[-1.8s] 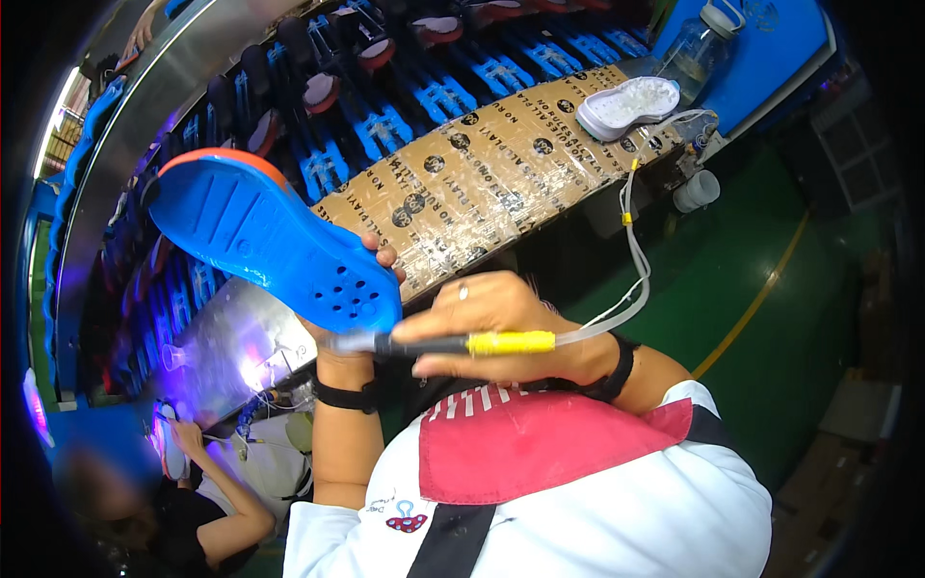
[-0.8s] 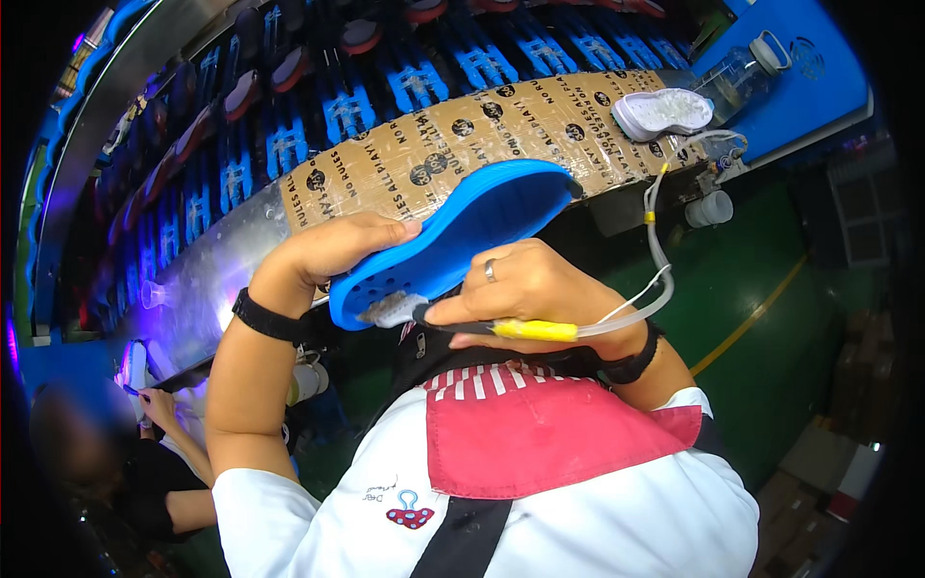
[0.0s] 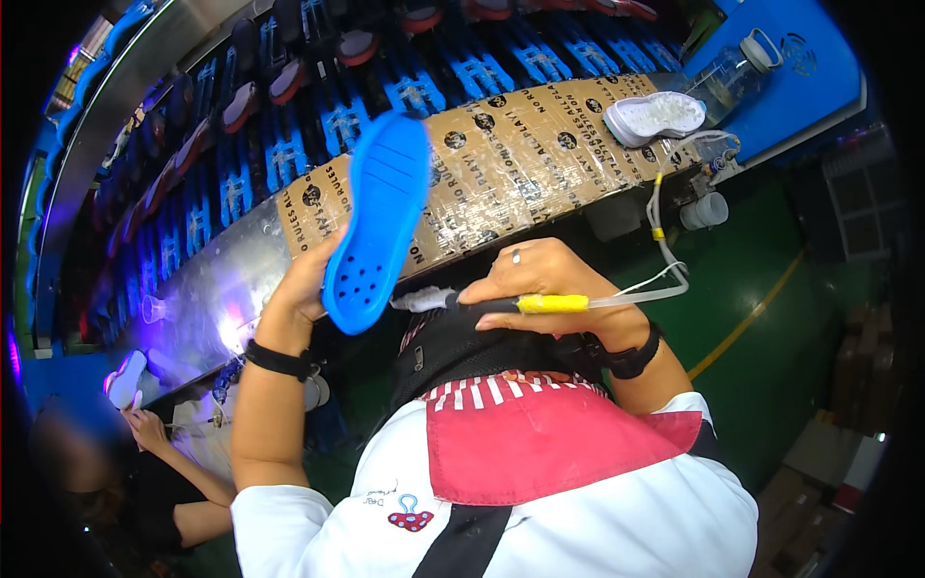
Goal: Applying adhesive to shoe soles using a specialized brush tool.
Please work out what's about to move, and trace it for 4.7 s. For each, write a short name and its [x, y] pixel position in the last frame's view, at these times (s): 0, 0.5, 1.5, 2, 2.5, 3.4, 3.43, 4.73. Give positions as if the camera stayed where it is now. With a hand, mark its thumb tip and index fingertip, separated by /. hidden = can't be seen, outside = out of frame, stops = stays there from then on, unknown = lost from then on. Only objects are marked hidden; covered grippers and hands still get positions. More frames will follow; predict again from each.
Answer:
adhesive brush with yellow-taped handle: [491, 302] [501, 262] [405, 274] [411, 275] [416, 335] [462, 328] [460, 319] [424, 359]
blue shoe sole with orange trim: [379, 224] [359, 245] [355, 173] [347, 172] [315, 174] [334, 165] [343, 161] [409, 227]
left hand: [351, 230]/[381, 237] [308, 267]/[368, 243] [316, 249]/[378, 190] [303, 251]/[370, 181] [264, 246]/[337, 164] [253, 240]/[343, 170] [256, 236]/[346, 170] [326, 216]/[381, 206]
right hand: [484, 323]/[468, 299] [489, 281]/[482, 251] [377, 267]/[385, 237] [389, 296]/[383, 266] [402, 353]/[384, 319] [447, 362]/[425, 323] [445, 357]/[425, 314] [428, 372]/[403, 353]

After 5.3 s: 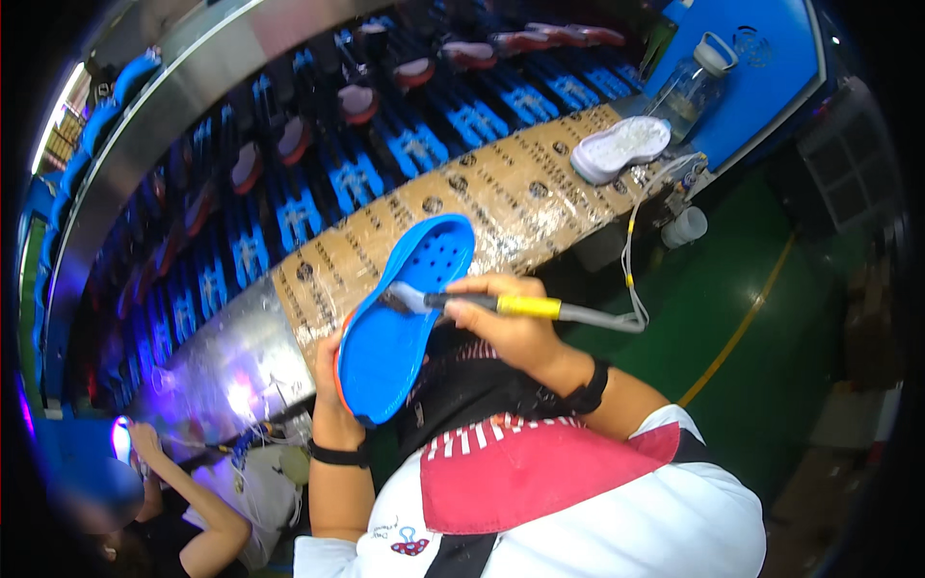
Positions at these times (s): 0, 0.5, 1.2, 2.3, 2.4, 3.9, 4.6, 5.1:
adhesive brush with yellow-taped handle: [471, 302] [531, 280] [503, 325] [603, 285] [604, 284] [593, 311] [513, 306] [488, 405]
blue shoe sole with orange trim: [402, 315] [347, 245] [409, 241] [142, 56] [142, 64] hidden hidden hidden
blue shoe sole with orange trim: hidden hidden hidden hidden hidden [169, 99] [409, 299] [404, 302]
left hand: [335, 326]/[382, 301] [285, 290]/[332, 240] [357, 270]/[377, 229] [147, 47]/[129, 39] [144, 67]/[129, 57] [137, 144]/[200, 77] [389, 339]/[432, 306] unknown
right hand: [451, 311]/[451, 293] [513, 297]/[513, 264] [499, 334]/[496, 312] [591, 301]/[595, 274] [592, 300]/[596, 273] [584, 323]/[580, 301] [486, 314]/[489, 284] [446, 417]/[442, 395]

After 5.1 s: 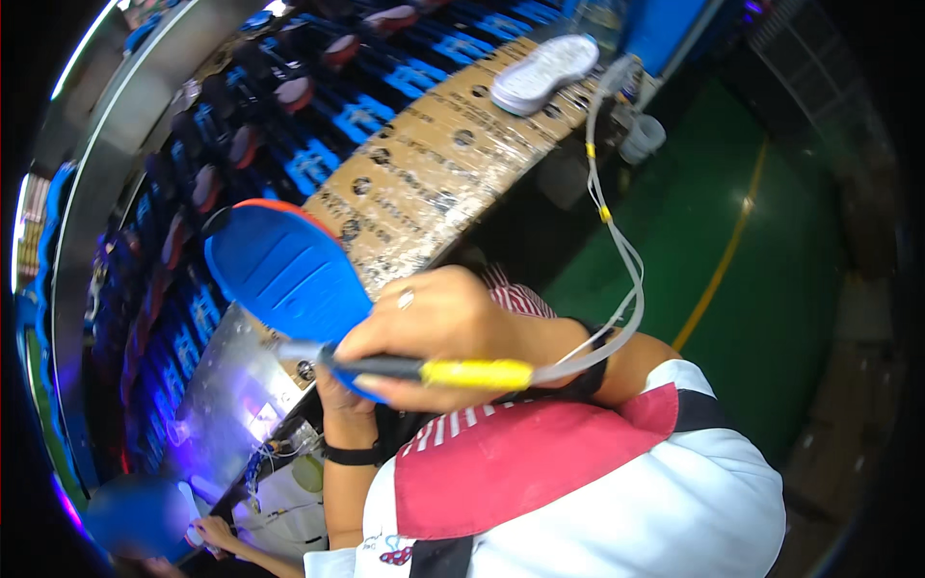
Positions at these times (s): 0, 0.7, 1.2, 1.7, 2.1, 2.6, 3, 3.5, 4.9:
adhesive brush with yellow-taped handle: [402, 367] [398, 370] [405, 325] [443, 306] [425, 284] [399, 282] [374, 302] [372, 352] [401, 393]
blue shoe sole with orange trim: [339, 282] [328, 288] [347, 244] [315, 273] [341, 311] [348, 316] [355, 319] [327, 332] [295, 291]
right hand: [366, 387]/[346, 365] [395, 383]/[403, 356] [409, 334]/[413, 314] [419, 320]/[414, 283] [408, 302]/[396, 270] [381, 293]/[373, 279] [363, 307]/[351, 279] [367, 373]/[350, 344] [397, 415]/[375, 399]

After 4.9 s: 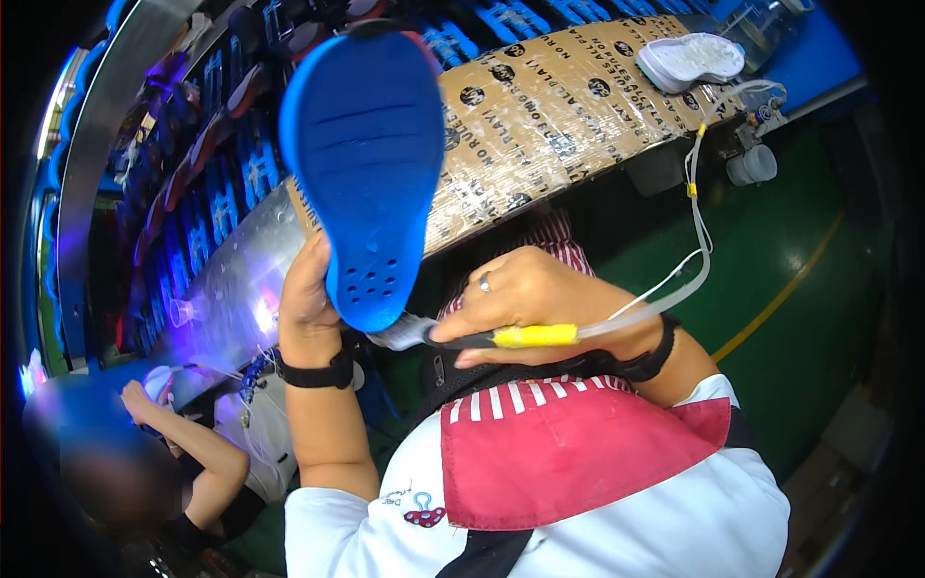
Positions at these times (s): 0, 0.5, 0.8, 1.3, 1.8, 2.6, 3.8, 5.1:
adhesive brush with yellow-taped handle: [474, 338] [471, 330] [477, 327] [501, 308] [486, 306] [502, 254] [408, 345] [454, 355]
blue shoe sole with orange trim: [367, 181] [455, 230] [440, 251] [389, 219] [411, 247] [380, 250] [316, 208] [265, 194]
left hand: [319, 232]/[371, 210] [402, 222]/[423, 249] [396, 239]/[412, 259] [346, 231]/[374, 230] [365, 249]/[393, 258] [327, 269]/[387, 233] [283, 280]/[348, 185] [229, 296]/[298, 185]
right hand: [461, 362]/[440, 336] [467, 356]/[450, 333] [476, 349]/[458, 333] [496, 335]/[473, 309] [479, 325]/[462, 311] [490, 283]/[475, 244] [392, 350]/[370, 322] [445, 376]/[417, 351]

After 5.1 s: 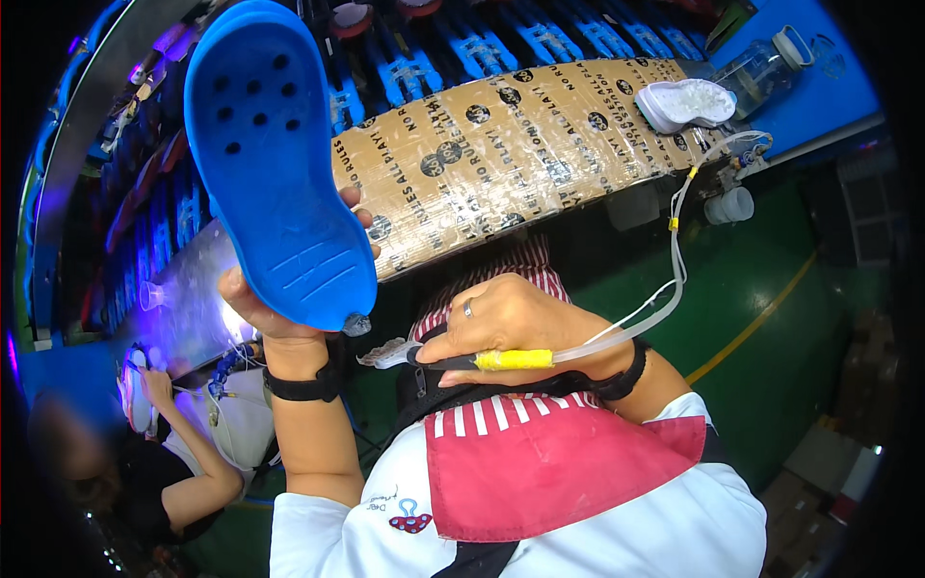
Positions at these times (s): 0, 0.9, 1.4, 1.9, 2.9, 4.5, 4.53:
adhesive brush with yellow-taped handle: [455, 358] [460, 368] [454, 346] [448, 369] [538, 235] [701, 191] [703, 186]
blue shoe sole with orange trim: [277, 173] [409, 226] [408, 253] [372, 271] [406, 253] hidden hidden
left hand: [225, 275]/[309, 170] [329, 220]/[396, 218] [344, 227]/[380, 223] [316, 251]/[353, 251] [343, 255]/[406, 241] unknown
right hand: [444, 380]/[419, 352] [453, 382]/[441, 369] [449, 361]/[432, 350] [447, 373]/[429, 364] [510, 258]/[510, 224] [705, 199]/[691, 173] [709, 191]/[694, 164]

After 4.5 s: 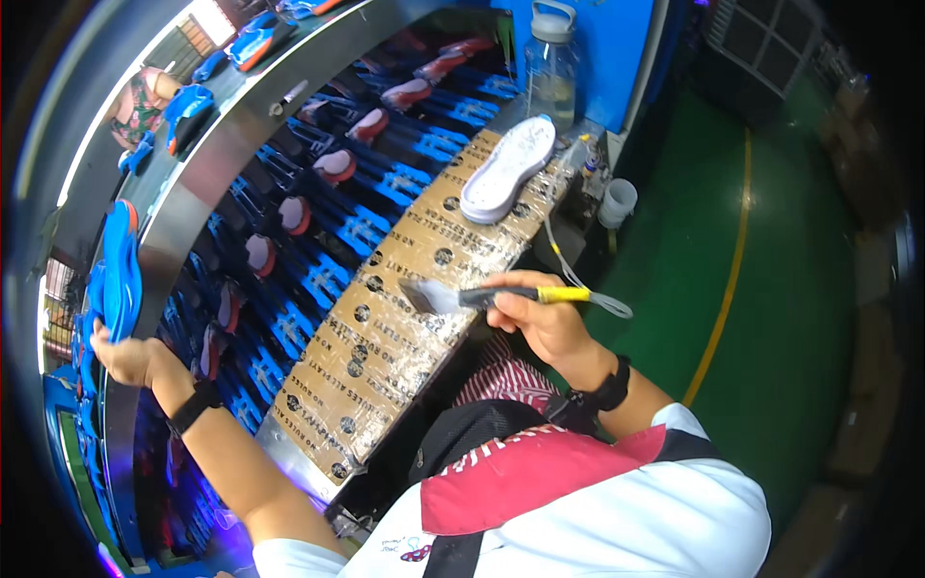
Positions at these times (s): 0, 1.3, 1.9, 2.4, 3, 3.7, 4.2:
adhesive brush with yellow-taped handle: [494, 296] [370, 467] [374, 454] [379, 499] [383, 493] [410, 491] [403, 468]
blue shoe sole with orange trim: [117, 272] [347, 391] [325, 412] [275, 437] [256, 422] [379, 429] [369, 432]
left hand: [98, 331]/[95, 319] [356, 432]/[387, 404] [333, 453]/[359, 412] [285, 465]/[316, 411] [268, 465]/[306, 416] [347, 434]/[368, 433] [337, 441]/[358, 438]
right hand: [498, 300]/[481, 283] [376, 468]/[361, 457] [369, 463]/[349, 453] [379, 513]/[349, 496] [387, 509]/[366, 492] [416, 502]/[395, 494] [414, 483]/[393, 472]

